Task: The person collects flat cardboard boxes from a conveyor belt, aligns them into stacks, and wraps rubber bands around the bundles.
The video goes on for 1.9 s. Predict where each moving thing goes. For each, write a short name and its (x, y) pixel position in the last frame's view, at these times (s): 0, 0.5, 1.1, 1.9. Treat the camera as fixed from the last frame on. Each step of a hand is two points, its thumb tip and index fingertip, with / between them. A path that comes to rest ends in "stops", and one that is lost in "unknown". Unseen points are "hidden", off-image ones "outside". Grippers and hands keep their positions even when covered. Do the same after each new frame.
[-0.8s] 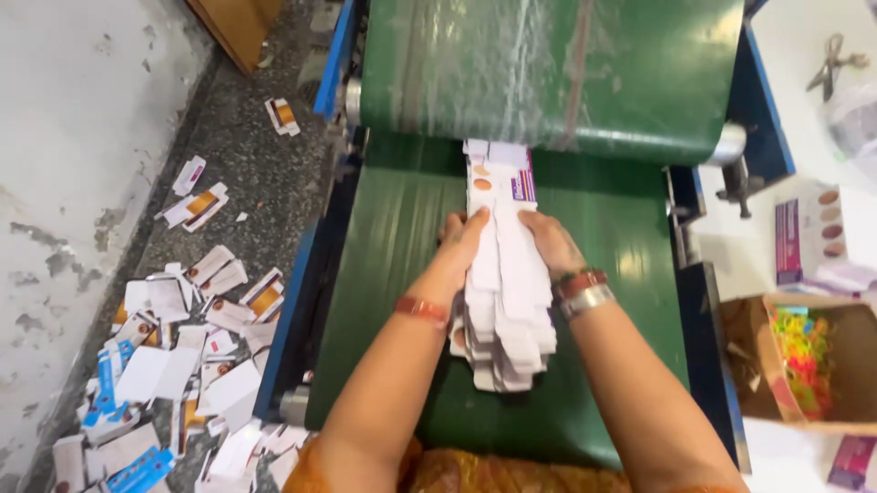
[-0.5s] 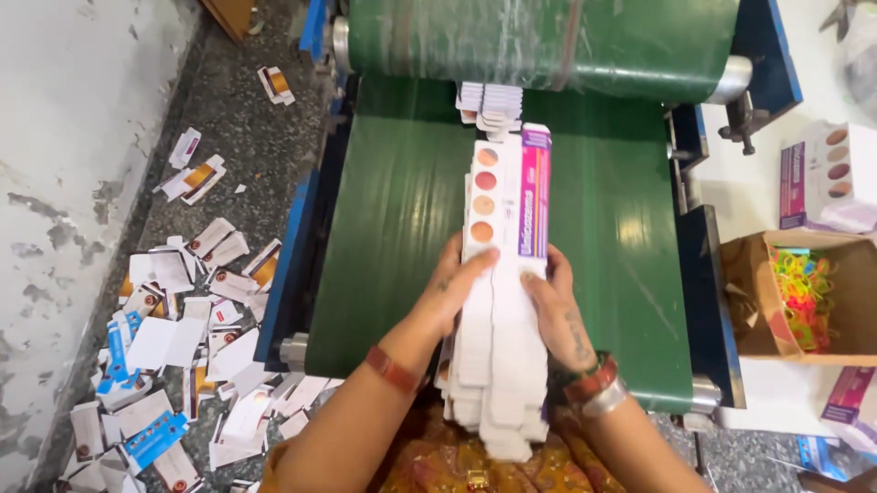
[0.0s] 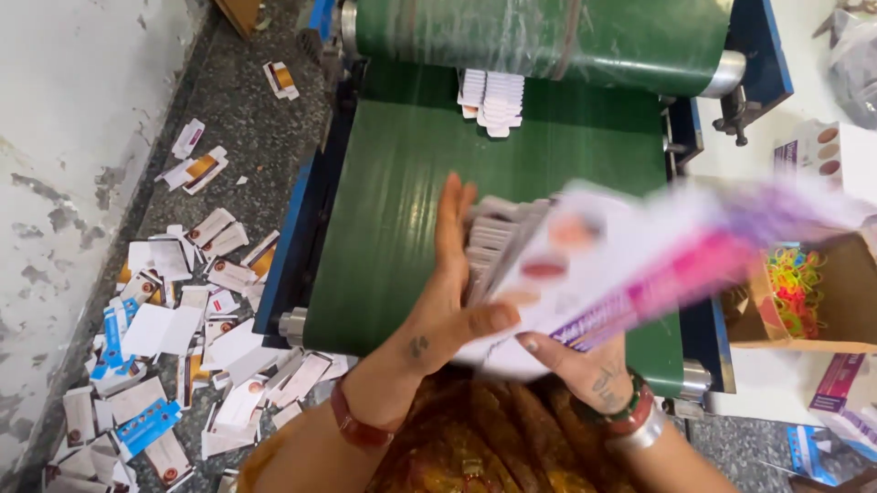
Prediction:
stack of flat white and purple cartons: (582, 274) (561, 237) (458, 226) (460, 231)
left hand: (511, 315)/(449, 193) (513, 282)/(496, 179) (484, 265)/(493, 169) (459, 254)/(439, 197)
right hand: (534, 324)/(541, 266) (573, 288)/(606, 225) (493, 281)/(538, 184) (616, 264)/(582, 259)

